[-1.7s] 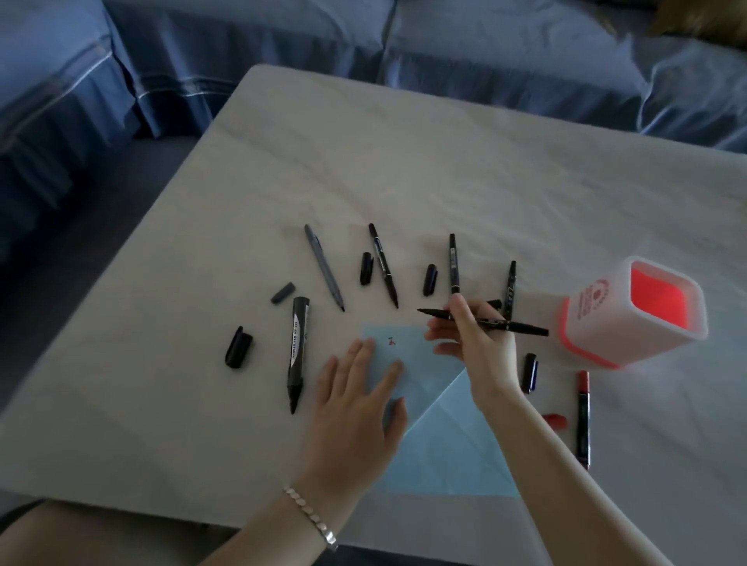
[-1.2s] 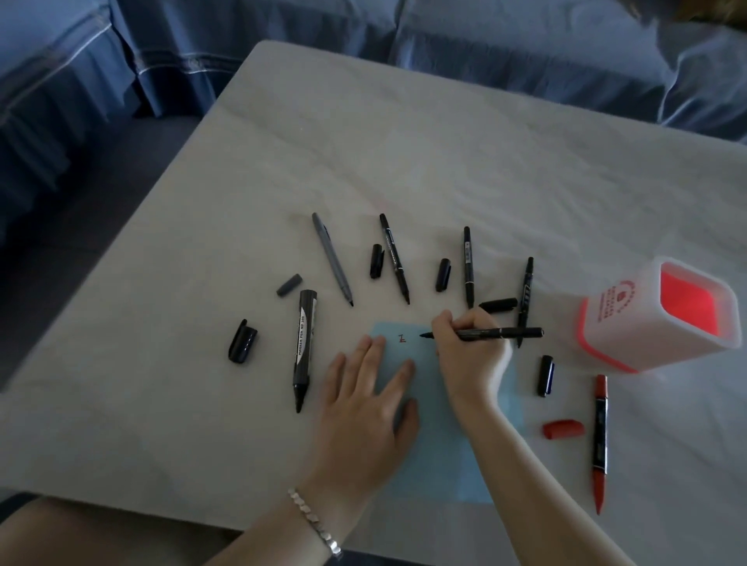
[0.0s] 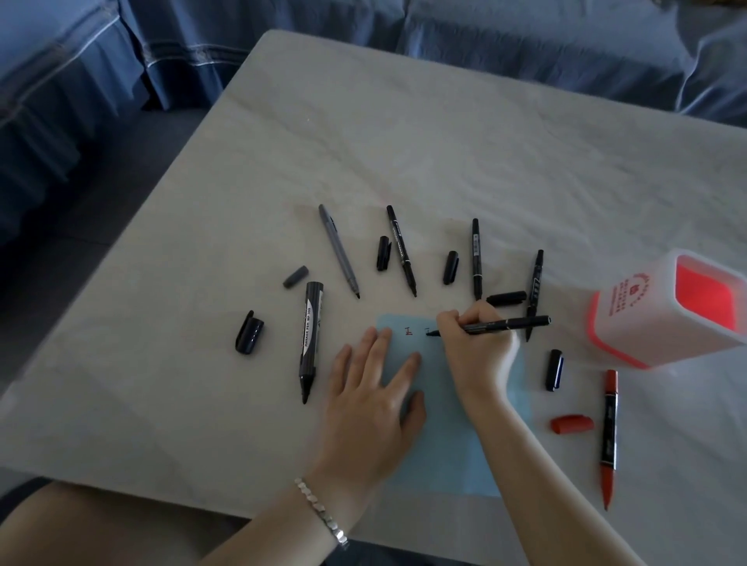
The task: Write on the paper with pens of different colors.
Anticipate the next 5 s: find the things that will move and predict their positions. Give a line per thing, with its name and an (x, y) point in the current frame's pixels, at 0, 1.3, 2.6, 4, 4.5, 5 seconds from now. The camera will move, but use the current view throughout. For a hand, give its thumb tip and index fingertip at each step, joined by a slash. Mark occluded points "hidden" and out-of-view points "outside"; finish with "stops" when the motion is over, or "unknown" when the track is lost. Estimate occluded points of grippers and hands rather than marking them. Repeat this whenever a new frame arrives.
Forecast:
black twin-tip pen: (490, 326) (618, 379) hidden (613, 387) stops
black twin-tip pen: (535, 294) (535, 294) (579, 307) (515, 333) (514, 333) (573, 311)
right hand: (449, 311)/(462, 336) (569, 351)/(594, 381) (535, 307)/(532, 306) (473, 316)/(485, 335) (471, 320)/(482, 337) (546, 276)/(536, 332)

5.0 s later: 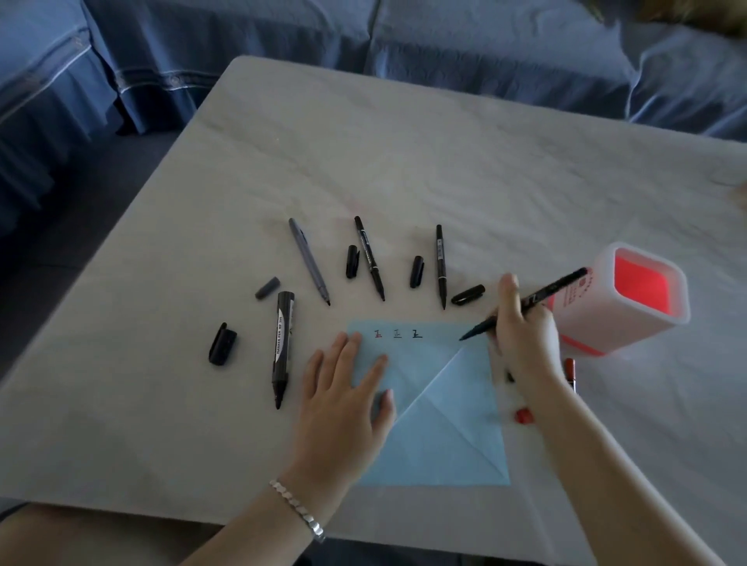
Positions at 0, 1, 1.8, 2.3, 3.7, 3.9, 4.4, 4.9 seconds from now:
black twin-tip pen: (441, 266) (441, 266) (513, 280) (500, 322) (484, 336) (481, 337) (488, 338) (519, 277)
left hand: (382, 394)/(375, 368) (382, 394)/(378, 371) (397, 406)/(403, 371) (393, 427)/(399, 397) (387, 419)/(393, 390) stops
right hand: (500, 273)/(494, 327) (466, 263)/(470, 264) (480, 274)/(497, 275) (468, 297)/(457, 302) (450, 317)/(459, 341) (444, 318)/(452, 341) (455, 322)/(462, 343) (479, 267)/(472, 280)

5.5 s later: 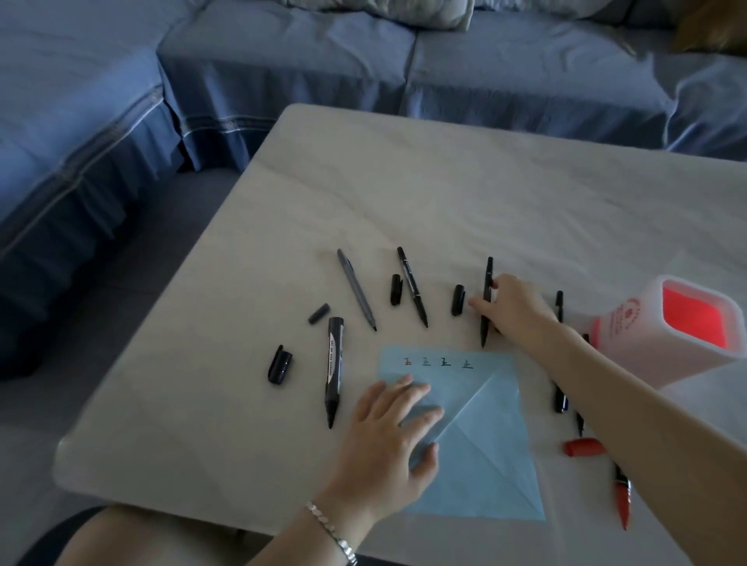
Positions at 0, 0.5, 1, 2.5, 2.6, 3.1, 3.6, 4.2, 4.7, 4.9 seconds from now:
black twin-tip pen: (413, 287) (413, 287) (451, 265) (538, 364) (539, 365) (544, 366) (546, 367) (540, 317) (473, 278) (443, 286)
left hand: (434, 448)/(439, 417) (433, 446)/(439, 415) (432, 447)/(439, 418) (488, 456)/(478, 418) (490, 457)/(478, 416) (489, 455)/(479, 414) (486, 454)/(480, 414) (394, 429)/(387, 406) (413, 440)/(402, 403) (407, 439)/(404, 402)
right hand: (470, 295)/(490, 298) (424, 277)/(440, 282) (433, 277)/(444, 293) (495, 344)/(507, 365) (499, 343)/(512, 367) (498, 347)/(512, 367) (506, 354)/(520, 372) (502, 304)/(496, 311) (450, 274)/(467, 259) (427, 286)/(437, 263)

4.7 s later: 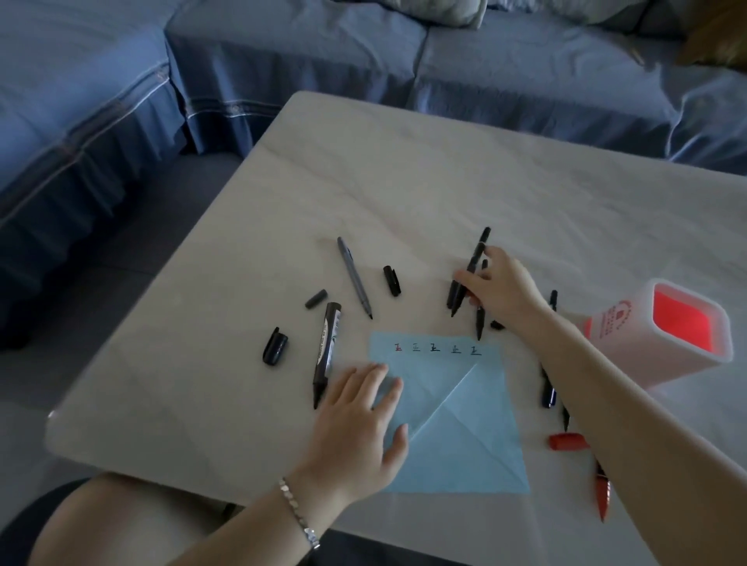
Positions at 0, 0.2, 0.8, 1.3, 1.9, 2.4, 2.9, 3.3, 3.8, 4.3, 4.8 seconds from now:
black twin-tip pen: (470, 272) (438, 278) (424, 288) stops
slim gray pen: (355, 278) (355, 278) (355, 278) (382, 249) (471, 343) (474, 358) (467, 358) (469, 358) (470, 360) (482, 303) (410, 272)
left hand: (402, 427)/(394, 391) (397, 425)/(396, 390) (395, 421)/(397, 397) (392, 416)/(388, 411) (399, 429)/(400, 408) (397, 425)/(402, 407) stops
right hand: (448, 267)/(466, 254) (425, 278)/(436, 257) (377, 270)/(387, 276) (372, 260)/(380, 284) (430, 323)/(425, 325) (430, 341)/(438, 361) (424, 343)/(438, 363) (425, 346)/(440, 365) (430, 350)/(445, 368) (432, 299)/(435, 312) (398, 274)/(414, 280)

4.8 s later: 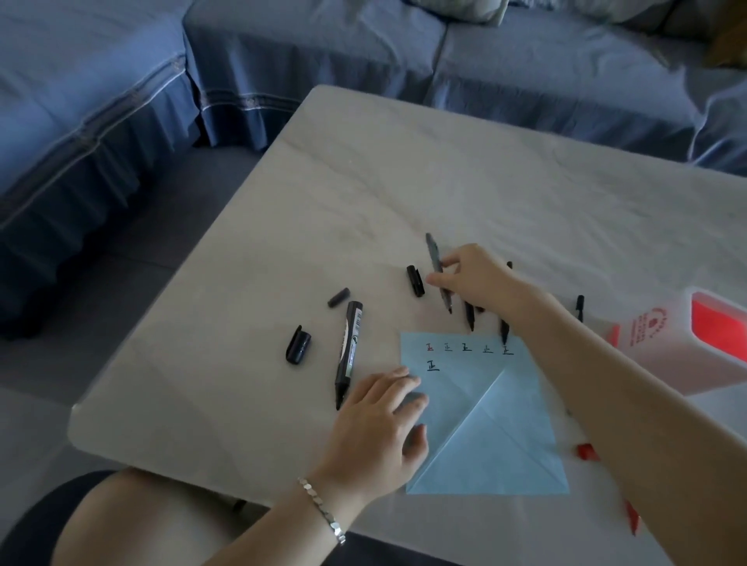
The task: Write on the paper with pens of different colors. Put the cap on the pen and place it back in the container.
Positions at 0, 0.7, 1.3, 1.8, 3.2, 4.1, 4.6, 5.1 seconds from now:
slim gray pen: (439, 273) (425, 281) stops
thick black whiteboard marker: (348, 354) (348, 354) (422, 266) (525, 353) (514, 367) (522, 368) (522, 353) (509, 353)
left hand: (420, 427)/(424, 407) (420, 427)/(425, 407) (419, 430)/(423, 412) (425, 432)/(426, 414) (416, 423)/(421, 409) (417, 423)/(422, 409) (414, 416)/(418, 401) (310, 351)/(298, 349)
right hand: (423, 275)/(438, 281) (363, 294)/(390, 321) (409, 255)/(414, 275) (480, 333)/(481, 337) (476, 345)/(486, 369) (488, 349)/(493, 370) (483, 324)/(486, 343) (475, 332)/(466, 357)

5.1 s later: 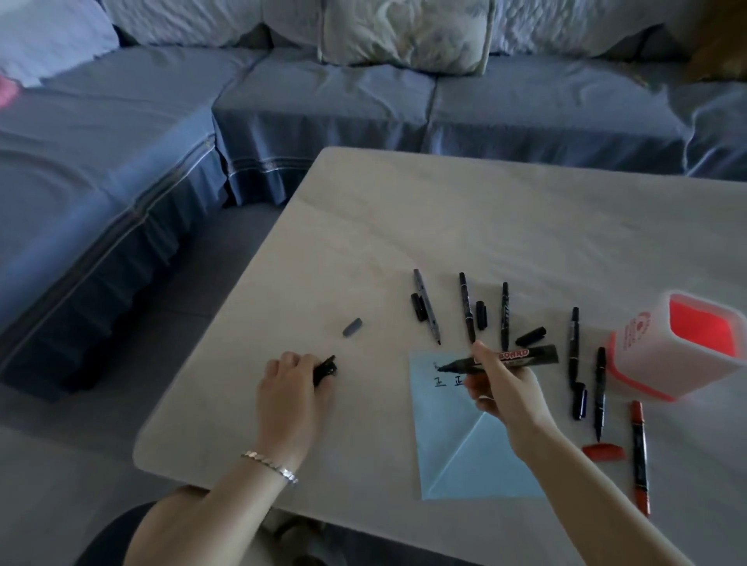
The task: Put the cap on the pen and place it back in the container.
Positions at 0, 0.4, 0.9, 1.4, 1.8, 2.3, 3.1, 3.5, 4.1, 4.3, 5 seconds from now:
thick black whiteboard marker: (500, 361) (576, 321) (589, 344) (612, 347) (621, 356) (502, 338) (736, 317) (716, 326) (688, 322) stops
large black marker cap: (323, 371) (434, 342) (504, 358) (533, 370) (529, 373) (452, 338) outside (723, 319) (693, 317) stops
left hand: (329, 374)/(319, 374) (440, 357)/(446, 345) (509, 375)/(524, 359) (556, 384)/(531, 368) (550, 384)/(521, 380) (463, 345)/(468, 339) (491, 372)/(504, 353) (481, 371)/(489, 365) (353, 324)/(349, 322) (356, 322)/(346, 327) (358, 342)/(360, 341)
right hand: (470, 346)/(463, 368) (537, 298)/(531, 329) (549, 319)/(549, 356) (560, 339)/(612, 373) (554, 338)/(594, 381) (523, 329)/(514, 379) (725, 310)/(726, 300) (693, 320)/(701, 308) (433, 307)/(432, 321) (416, 302)/(416, 306) (431, 313)/(443, 306)

